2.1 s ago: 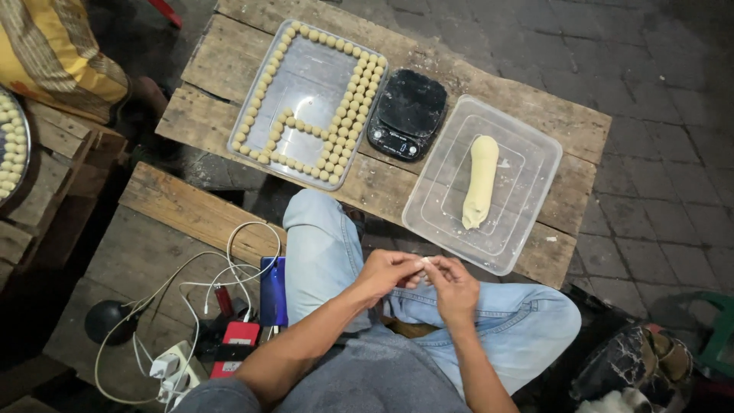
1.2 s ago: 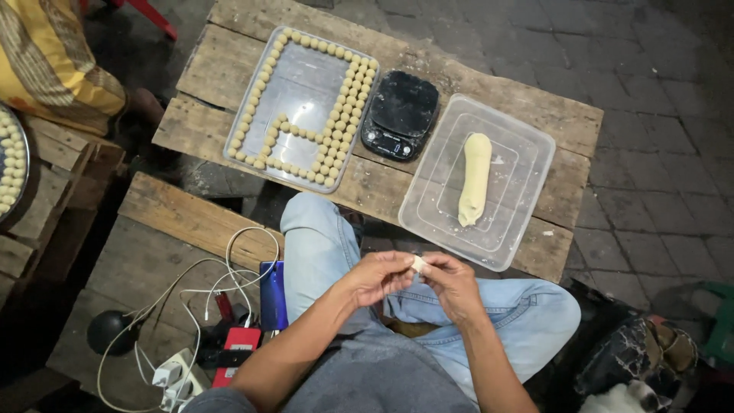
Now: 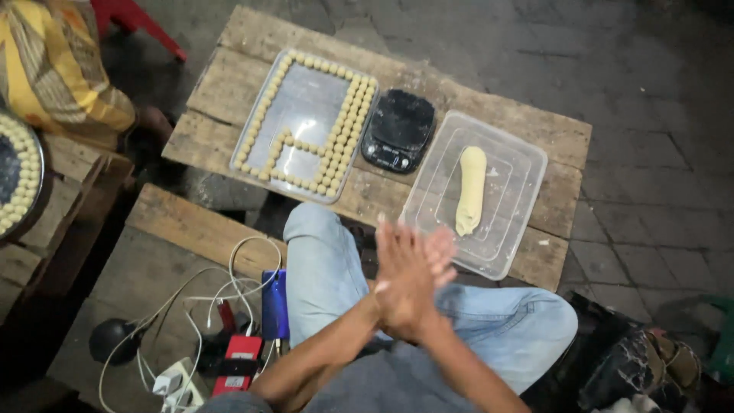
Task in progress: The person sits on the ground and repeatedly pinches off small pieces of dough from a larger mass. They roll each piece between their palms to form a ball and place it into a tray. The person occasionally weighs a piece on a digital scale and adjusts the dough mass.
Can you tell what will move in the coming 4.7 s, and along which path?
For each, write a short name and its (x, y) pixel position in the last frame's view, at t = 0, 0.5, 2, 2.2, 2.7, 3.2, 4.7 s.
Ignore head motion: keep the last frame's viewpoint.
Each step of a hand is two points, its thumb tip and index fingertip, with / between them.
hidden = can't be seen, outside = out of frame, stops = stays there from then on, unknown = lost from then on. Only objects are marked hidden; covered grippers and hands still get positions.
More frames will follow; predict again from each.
left hand: (404, 251)/(437, 231) (386, 243)/(406, 229) (297, 133)/(296, 125) (289, 137)/(295, 140) (279, 139)/(292, 126) (292, 137)/(298, 132) (439, 257)/(444, 242)
right hand: (386, 279)/(398, 231) (385, 263)/(403, 214) (402, 284)/(406, 272) (402, 284)/(407, 271) (403, 285)/(408, 274) (403, 284)/(408, 276) (463, 232)/(478, 231)

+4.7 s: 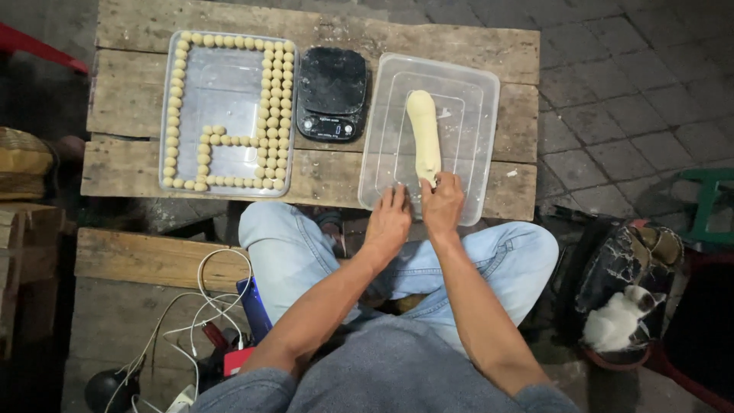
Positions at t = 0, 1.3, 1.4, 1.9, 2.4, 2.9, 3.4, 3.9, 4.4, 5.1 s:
small dough ball: hidden (407, 189) (377, 153) (331, 90) (324, 85) stops
left hand: (406, 214)/(408, 198) (401, 186)/(400, 179) (375, 158)/(375, 151) (327, 91)/(323, 82) (379, 259)/(369, 259) (378, 247)/(367, 256) (380, 242)/(370, 255) (374, 229)/(367, 246) stops
right hand: (425, 182)/(439, 177) (423, 211)/(432, 197) (419, 228)/(423, 214) (395, 245)/(392, 238) (401, 242)/(396, 234) (402, 223)/(400, 216) (349, 125)/(347, 115) (329, 90)/(321, 86) (412, 142)/(419, 135) (425, 188)/(433, 185)

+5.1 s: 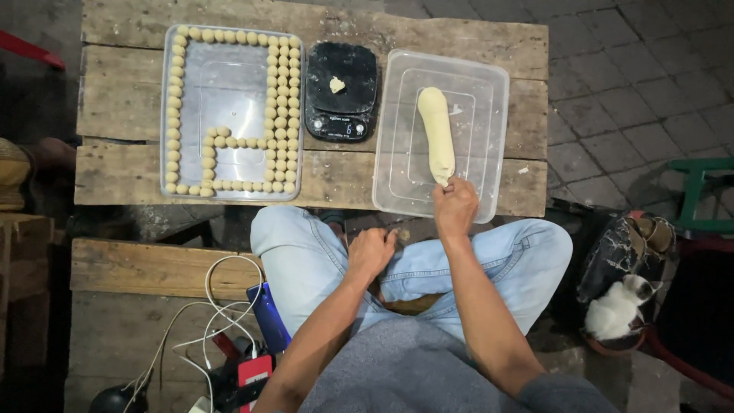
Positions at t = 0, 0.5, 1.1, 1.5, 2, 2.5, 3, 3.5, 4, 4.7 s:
small dough ball: (336, 85) (336, 85) (336, 85) (335, 86) (360, 136) (393, 249) (392, 253) (391, 242) (400, 246) (397, 241)
left hand: (394, 234)/(387, 246) (393, 234)/(387, 246) (395, 231)/(388, 249) (396, 230)/(386, 249) (373, 226)/(371, 224) (385, 243)/(386, 242) (388, 246)/(391, 254) (394, 240)/(397, 237) (391, 246)/(395, 244) (394, 241)/(393, 231)
right hand: (439, 188)/(448, 185) (453, 195)/(458, 186) (369, 100)/(374, 93) (340, 94)/(335, 81) (368, 141)/(367, 132) (395, 256)/(392, 242) (396, 261)/(391, 241) (399, 252)/(397, 248) (405, 251)/(406, 236) (401, 244)/(402, 229)

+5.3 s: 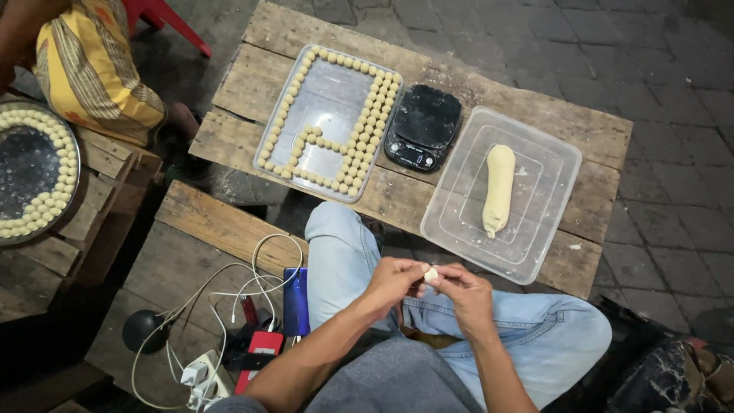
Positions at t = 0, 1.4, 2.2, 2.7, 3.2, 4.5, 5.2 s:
small dough ball: (430, 274) hidden hidden (418, 250) (309, 139) hidden (326, 136)
left hand: (428, 267)/(430, 268) (385, 304)/(398, 284) (408, 242)/(429, 230) (421, 248)/(425, 239) (323, 142)/(319, 127) (321, 133)/(325, 138) (310, 137)/(323, 126)
right hand: (430, 281)/(437, 267) (360, 301)/(356, 241) (395, 263)/(398, 218) (458, 253)/(457, 220) (422, 278)/(427, 261) (423, 276)/(425, 264) (423, 277)/(426, 269)

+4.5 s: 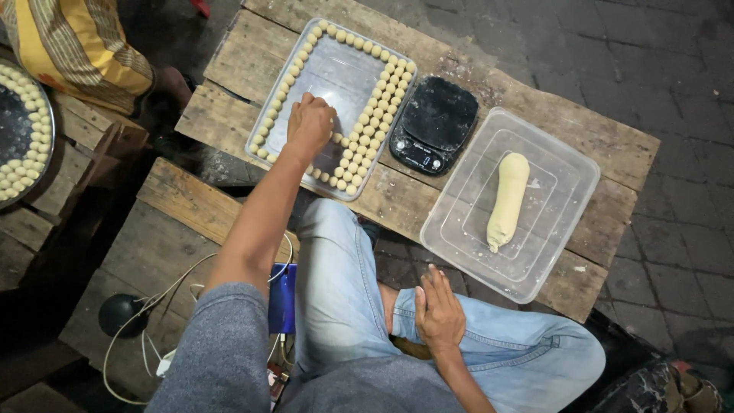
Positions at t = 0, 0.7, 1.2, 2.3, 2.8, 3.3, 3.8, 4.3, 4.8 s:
small dough piece: hidden hidden hidden hidden hidden hidden hidden (496, 267) (471, 270)
large dough log: (507, 201) (507, 201) (507, 201) (507, 201) (507, 201) (507, 201) (512, 201) (515, 211) (518, 214)
clear plastic lid: (510, 205) (510, 205) (510, 205) (510, 205) (510, 205) (510, 205) (510, 205) (513, 215) (521, 220)
left hand: (322, 121)/(327, 127) (310, 125)/(325, 114) (314, 136)/(338, 114) (408, 267)/(416, 254) (410, 267)/(419, 254) (442, 281)/(459, 259) (444, 278)/(461, 256) (443, 277)/(460, 253) (475, 272)/(471, 263)
right hand: (419, 290)/(422, 277) (419, 290)/(422, 282) (419, 289)/(422, 283) (394, 297)/(406, 299) (419, 281)/(422, 283) (484, 244)/(503, 254) (497, 247)/(500, 256) (492, 266)/(494, 266) (477, 281)/(494, 268)

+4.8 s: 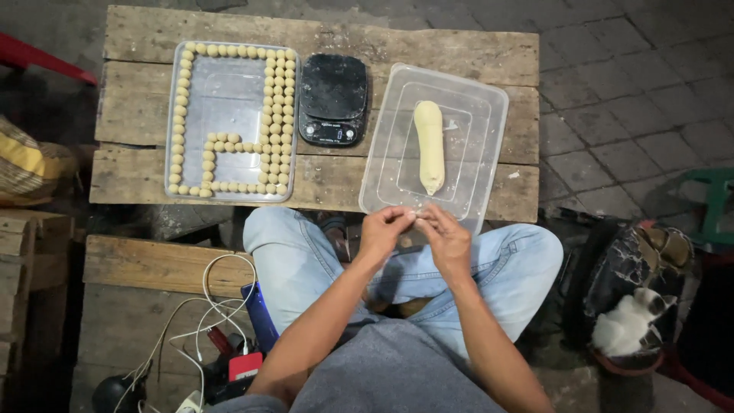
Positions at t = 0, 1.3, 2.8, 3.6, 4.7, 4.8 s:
small dough piece: (415, 215) (329, 96) stops
large dough log: (430, 146) (429, 124) (426, 162) (420, 125) (427, 147) (422, 146)
clear plastic lid: (435, 150) (435, 141) (435, 142) (435, 134) (440, 144) (439, 141)
left hand: (418, 214)/(413, 208) (422, 191)/(408, 164) (419, 193)/(406, 166) (423, 194)/(409, 164) stops
right hand: (420, 222)/(429, 203) (433, 150)/(432, 141) (404, 173)/(423, 158) (415, 82)/(427, 60) (414, 134)/(420, 141) (413, 124)/(420, 134)

